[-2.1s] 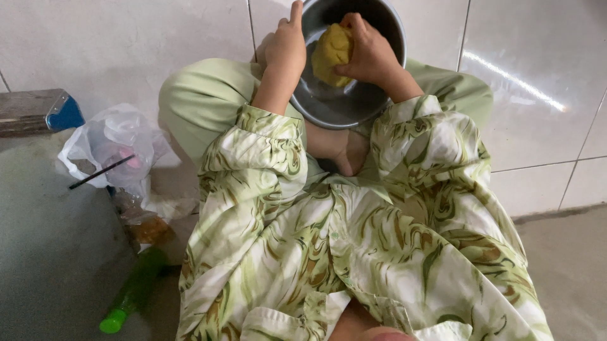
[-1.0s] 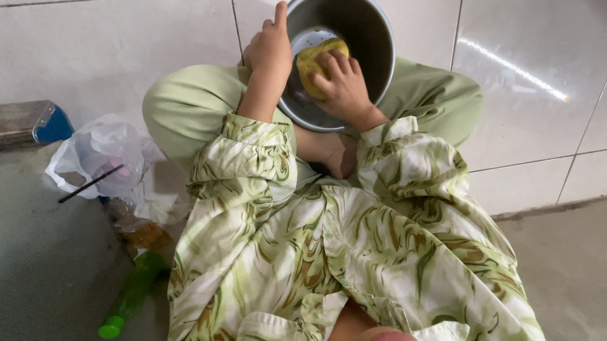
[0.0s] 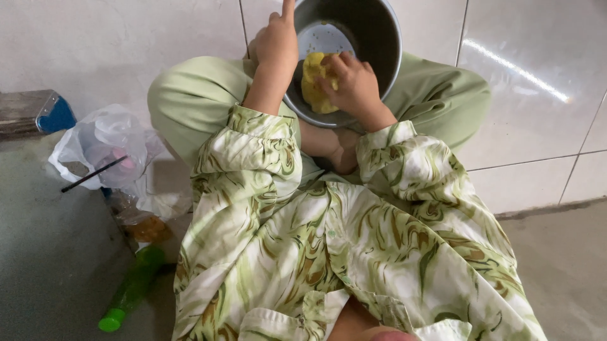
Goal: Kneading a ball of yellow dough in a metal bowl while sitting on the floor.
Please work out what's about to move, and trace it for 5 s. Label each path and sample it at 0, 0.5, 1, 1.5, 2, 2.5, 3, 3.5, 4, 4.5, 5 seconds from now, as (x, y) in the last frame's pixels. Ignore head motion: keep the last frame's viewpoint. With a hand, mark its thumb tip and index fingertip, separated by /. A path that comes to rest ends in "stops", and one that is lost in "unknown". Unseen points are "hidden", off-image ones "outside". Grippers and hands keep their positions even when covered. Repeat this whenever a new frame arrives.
yellow dough ball: (322, 82) (325, 81) (326, 76) (325, 67) (324, 53) (327, 62) (334, 42) (324, 63) (330, 54) (332, 73) (335, 39)
right hand: (320, 78)/(327, 64) (316, 72)/(335, 62) (314, 73)/(331, 36) (312, 45)/(330, 38) (327, 57)/(337, 36) (326, 77)/(319, 51) (327, 72)/(333, 37) (306, 61)/(317, 30) (327, 48)/(339, 27) (317, 78)/(320, 57) (333, 35)/(345, 20)

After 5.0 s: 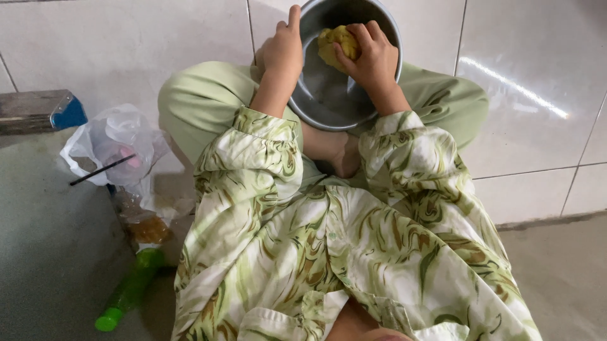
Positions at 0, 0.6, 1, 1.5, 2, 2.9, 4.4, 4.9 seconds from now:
yellow dough ball: (339, 47) (322, 65) (324, 61) (323, 58) (328, 52) (315, 69) (334, 89) (331, 85)
right hand: (337, 44)/(348, 29) (314, 62)/(331, 26) (318, 57)/(332, 34) (318, 86)/(316, 65) (341, 65)/(330, 41) (313, 84)/(328, 48) (315, 83)/(321, 53) (311, 64)/(324, 54)

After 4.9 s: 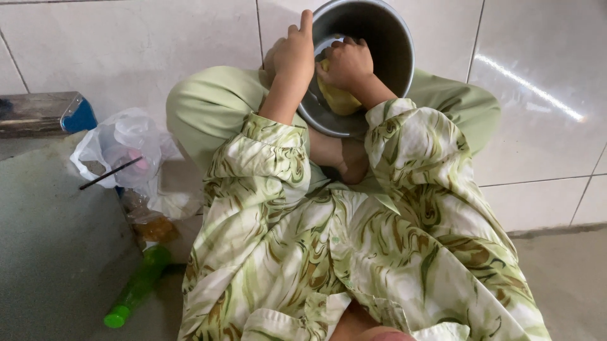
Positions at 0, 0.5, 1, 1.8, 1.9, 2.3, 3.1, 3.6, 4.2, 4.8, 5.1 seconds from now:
yellow dough ball: (340, 86) (356, 50) (347, 60) (337, 56) (344, 65) (347, 78) (351, 66) (343, 77) (360, 48) (361, 66) (354, 71)
left hand: (303, 49)/(307, 18) (301, 50)/(306, 15) (302, 42)/(306, 16) (304, 43)/(306, 18) (303, 44)/(305, 21) (302, 50)/(306, 13) (302, 53)/(305, 19) (303, 49)/(304, 13) (302, 49)/(304, 14) (369, 58)/(370, 28) (366, 78)/(367, 35)
right hand: (320, 65)/(335, 54) (362, 21)/(374, 31) (326, 76)/(325, 56) (328, 60)/(338, 49) (322, 95)/(332, 63) (336, 75)/(343, 40) (357, 68)/(359, 34) (338, 90)/(330, 53) (358, 46)/(376, 31) (398, 53)/(395, 48) (421, 41)/(424, 29)

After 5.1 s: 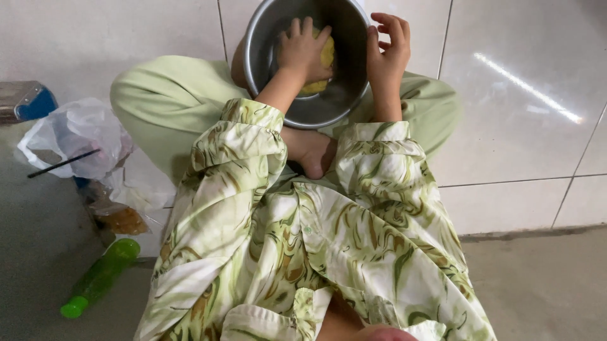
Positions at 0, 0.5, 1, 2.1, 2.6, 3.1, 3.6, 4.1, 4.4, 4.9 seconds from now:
yellow dough ball: (314, 63) (312, 60) (307, 67) (309, 60) (318, 60) (304, 47) (306, 72) (319, 63) (316, 55) (322, 35)
left hand: (326, 70)/(327, 26) (322, 74)/(324, 24) (340, 34)/(329, 34) (310, 26)/(289, 26) (339, 38)/(315, 34) (327, 71)/(318, 60) (334, 42)/(315, 25) (339, 46)/(326, 38) (335, 47)/(328, 44) (340, 7)/(329, 10)
right hand: (371, 30)/(372, 17) (358, 34)/(364, 15) (356, 38)/(361, 16) (350, 39)/(361, 15) (351, 41)/(361, 20) (354, 38)/(368, 12) (354, 41)/(365, 20) (356, 42)/(367, 19) stops

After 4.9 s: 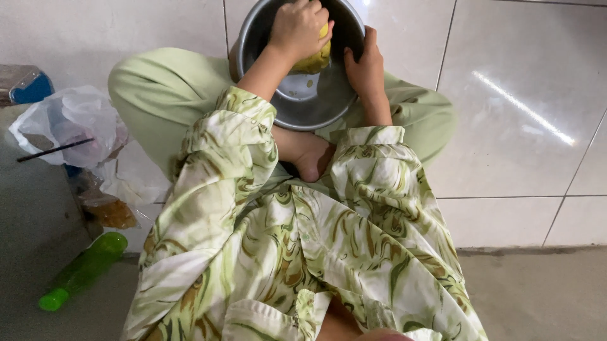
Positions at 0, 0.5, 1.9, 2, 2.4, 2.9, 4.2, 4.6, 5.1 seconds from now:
yellow dough ball: (311, 45) (303, 70) (304, 85) (304, 82) (308, 85) (311, 84) (283, 77) (272, 82) (278, 79)
metal bowl: (301, 62) (300, 66) (305, 72) (305, 72) (305, 73) (307, 73) (305, 67) stops
left hand: (330, 19)/(319, 21) (323, 103)/(322, 86) (332, 68)/(314, 62) (328, 52)/(313, 51) (327, 83)/(323, 58) (329, 74)/(307, 62) (272, 15)/outside (268, 11)/(267, 8) (266, 11)/outside
right hand: (349, 53)/(361, 28) (348, 53)/(362, 27) (353, 59)/(365, 34) (353, 59)/(366, 34) (353, 59)/(366, 33) (355, 59)/(367, 33) (273, 73)/(287, 41) (259, 87)/(268, 55) (266, 49)/(286, 51)

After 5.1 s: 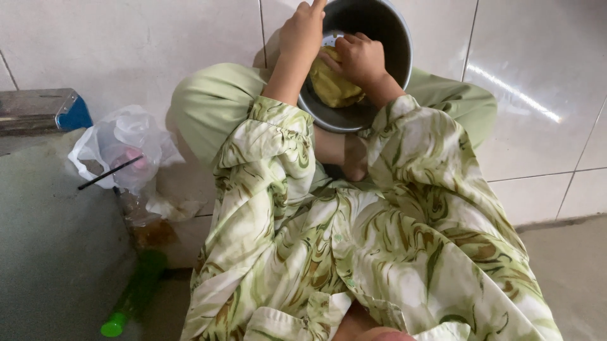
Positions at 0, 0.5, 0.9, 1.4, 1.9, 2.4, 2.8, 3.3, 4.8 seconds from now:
yellow dough ball: (335, 78) (337, 66) (341, 60) (334, 71) (332, 75) (330, 78) (335, 66) (329, 76) (333, 69)
left hand: (320, 14)/outside (320, 13)/(320, 11) (315, 21)/(314, 21) (318, 14)/outside (318, 11)/(316, 9) (318, 12)/(319, 1) (317, 18)/(322, 2) (317, 16)/(314, 15) unknown
right hand: (324, 50)/(343, 51) (310, 93)/(328, 87) (326, 65)/(338, 78) (312, 100)/(320, 51) (317, 79)/(321, 43) (334, 82)/(351, 59) (344, 74)/(358, 45) (322, 98)/(316, 64) (327, 77)/(319, 62)

